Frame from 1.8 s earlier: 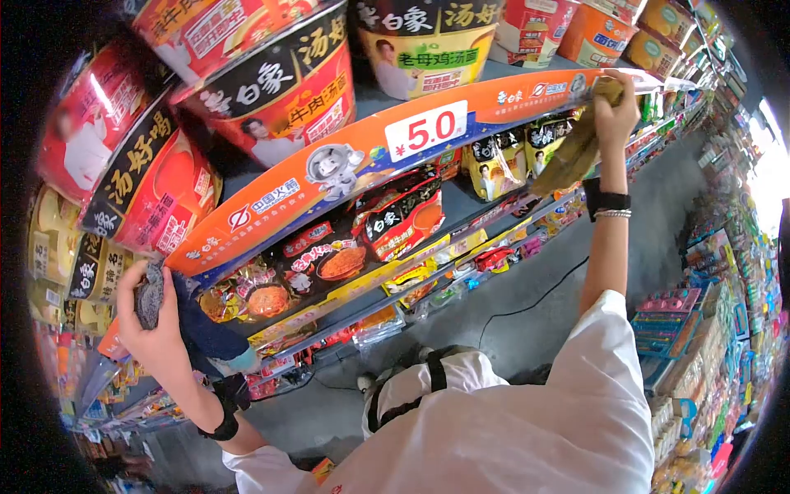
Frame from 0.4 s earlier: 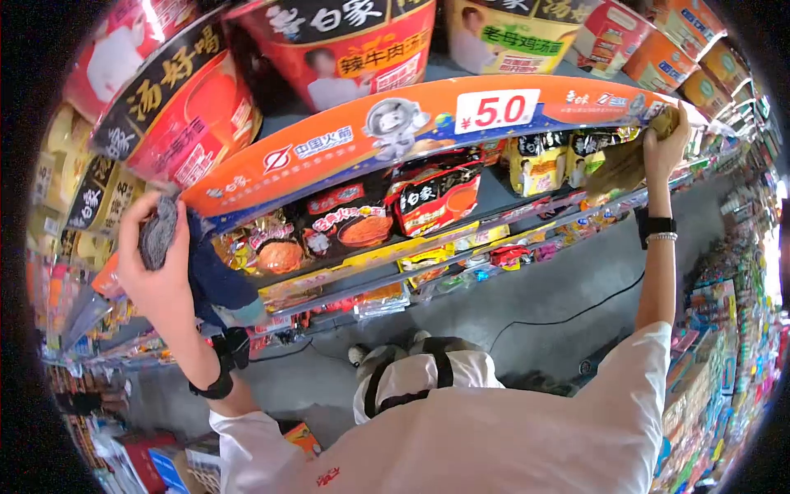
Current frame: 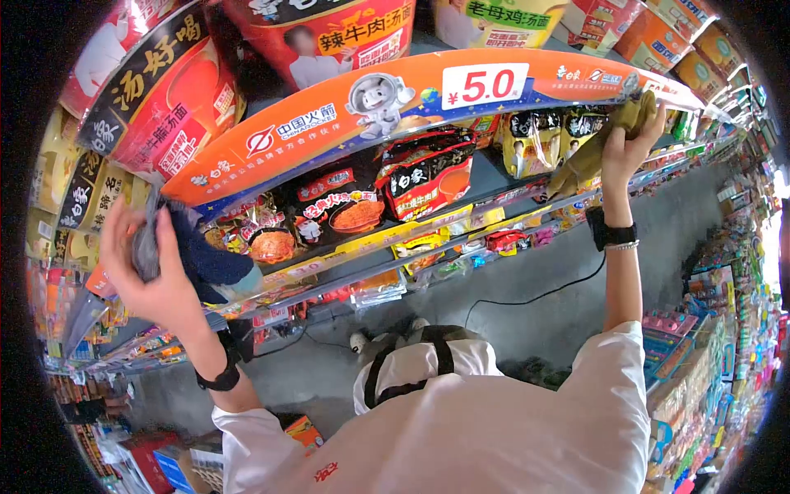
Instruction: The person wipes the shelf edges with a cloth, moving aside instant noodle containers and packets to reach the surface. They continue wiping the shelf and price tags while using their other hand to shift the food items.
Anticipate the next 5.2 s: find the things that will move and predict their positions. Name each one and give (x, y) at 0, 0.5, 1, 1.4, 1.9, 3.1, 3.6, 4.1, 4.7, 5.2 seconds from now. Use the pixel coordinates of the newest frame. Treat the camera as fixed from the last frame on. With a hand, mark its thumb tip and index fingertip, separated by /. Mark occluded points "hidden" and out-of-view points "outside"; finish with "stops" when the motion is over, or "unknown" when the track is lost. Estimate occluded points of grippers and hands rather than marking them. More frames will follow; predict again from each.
olive-yellow cloth: (601, 146) (479, 218) (482, 223) (478, 227) (475, 225) (410, 305) (360, 291) (245, 280) (305, 261) (323, 257)
dark blue and gray cloth: (195, 257) (294, 304) (301, 291) (301, 291) (301, 289) (257, 303) (203, 286) stops
left hand: (155, 212)/(129, 202) (273, 282)/(263, 280) (283, 266)/(274, 264) (283, 266)/(273, 264) (284, 266)/(275, 264) (234, 287)/(225, 291) (230, 265)/(224, 263) stops
right hand: (620, 122)/(661, 103) (498, 190)/(493, 160) (476, 174)/(481, 155) (472, 185)/(474, 168) (476, 171)/(478, 162) (429, 278)/(421, 264) (372, 290)/(364, 271) (264, 290)/(257, 268) (310, 264)/(311, 248) (326, 253)/(332, 240)

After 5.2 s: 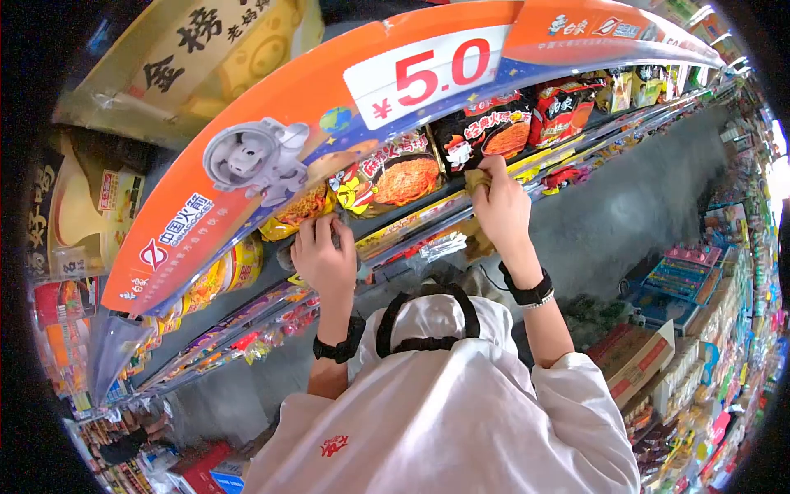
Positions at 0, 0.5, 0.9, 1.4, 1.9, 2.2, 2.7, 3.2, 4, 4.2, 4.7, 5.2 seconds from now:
olive-yellow cloth: (476, 188) (475, 186) (546, 196) (565, 158) (590, 143) (609, 139) (588, 143) (614, 133) (603, 183) (585, 185) (599, 181) (593, 143)
dark blue and gray cloth: (289, 256) (297, 254) (336, 239) (335, 233) (331, 235) (336, 236) (335, 236) (328, 233) (580, 244) (574, 233) (580, 232) (538, 257)
left hand: (334, 223)/(331, 221) (337, 223)/(333, 218) (335, 222)/(331, 217) (332, 220)/(327, 215) (328, 219)/(322, 217) (329, 221)/(322, 218) (327, 221)/(319, 219) (326, 224)/(319, 219) (582, 229)/(569, 205) (571, 213)/(560, 204) (576, 206)/(570, 190) (531, 232)/(525, 230)
right hand: (479, 182)/(487, 167) (479, 184)/(486, 169) (564, 184)/(563, 162) (569, 157)/(588, 136) (588, 150)/(608, 132) (623, 123)/(638, 115) (581, 150)/(601, 130) (618, 136)/(627, 122) (604, 167)/(598, 161) (601, 174)/(591, 159) (606, 165)/(596, 166) (588, 140)/(599, 135)

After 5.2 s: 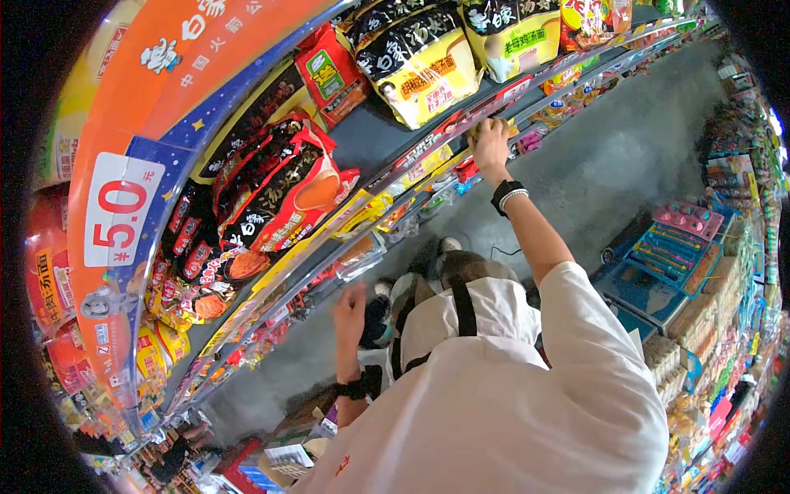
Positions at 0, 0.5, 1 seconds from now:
olive-yellow cloth: (479, 133) (475, 132) (500, 134)
right hand: (471, 132)/(488, 119) (484, 133)/(483, 123) (510, 129)/(511, 127)

